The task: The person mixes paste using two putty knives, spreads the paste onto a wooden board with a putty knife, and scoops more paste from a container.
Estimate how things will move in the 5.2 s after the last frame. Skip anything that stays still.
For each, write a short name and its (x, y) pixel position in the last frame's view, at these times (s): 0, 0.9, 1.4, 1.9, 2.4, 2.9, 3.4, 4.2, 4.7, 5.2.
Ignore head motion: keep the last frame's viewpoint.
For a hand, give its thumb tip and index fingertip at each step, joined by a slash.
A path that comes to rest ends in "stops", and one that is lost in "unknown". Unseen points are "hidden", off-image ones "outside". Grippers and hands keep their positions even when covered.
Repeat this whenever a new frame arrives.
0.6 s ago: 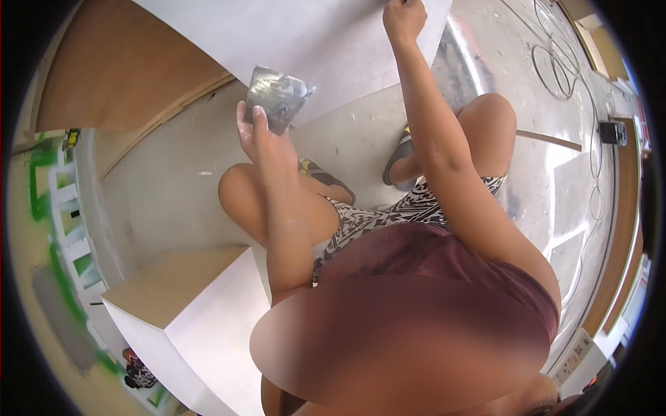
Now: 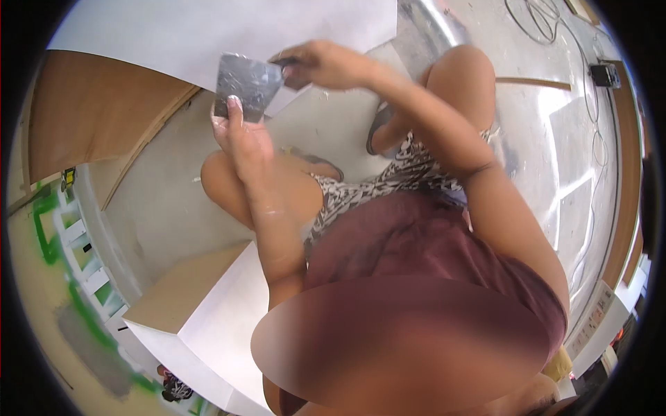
metal putty knife blade: (246, 86) (308, 83) (304, 68) (301, 50) (329, 97) (325, 77) (319, 80) (307, 93) (302, 73) (312, 76)
metal putty knife blade: (284, 63) (366, 50) (360, 84) (392, 32) (403, 23) (352, 117) (368, 76) (531, 79) (506, 145) (489, 76)
left hand: (232, 98)/(227, 89) (290, 90)/(287, 77) (283, 75)/(272, 66) (270, 63)/(264, 48) (330, 87)/(364, 92) (325, 90)/(344, 84) (302, 91)/(296, 101) (279, 104)/(275, 107) (281, 84)/(281, 91) (296, 83)/(293, 91)
right hand: (287, 65)/(273, 58) (361, 69)/(345, 61) (357, 77)/(355, 78) (392, 35)/(393, 30) (403, 13)/(400, 16) (354, 101)/(357, 89) (376, 79)/(366, 69) (544, 82)/(543, 66) (512, 141)/(512, 144) (495, 78)/(494, 74)

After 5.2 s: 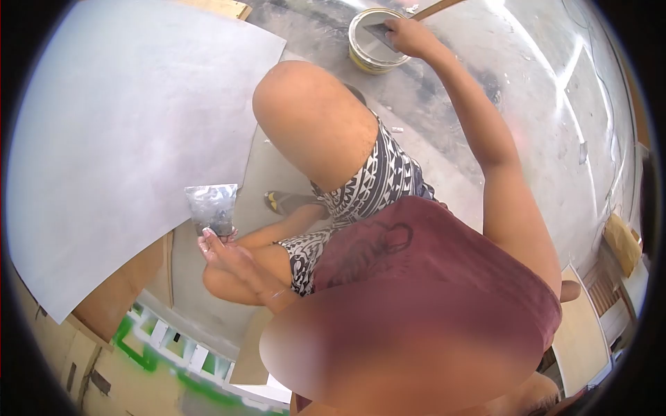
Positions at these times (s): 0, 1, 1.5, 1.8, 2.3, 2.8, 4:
metal putty knife blade: (211, 209) (227, 203) (217, 193) (178, 144) (112, 234) (131, 228) hidden
metal putty knife blade: (382, 34) (382, 41) outside outside (105, 215) (109, 206) hidden
left hand: (204, 230)/(209, 231) (222, 226)/(222, 226) (218, 211)/(211, 202) (179, 162)/(174, 145) (117, 252)/(110, 232) (135, 244)/(128, 228) (136, 235)/(128, 227)
right hand: (389, 34)/(388, 26) (388, 34)/(387, 30) outside outside (115, 198)/(98, 229) (124, 184)/(109, 215) (138, 173)/(125, 165)

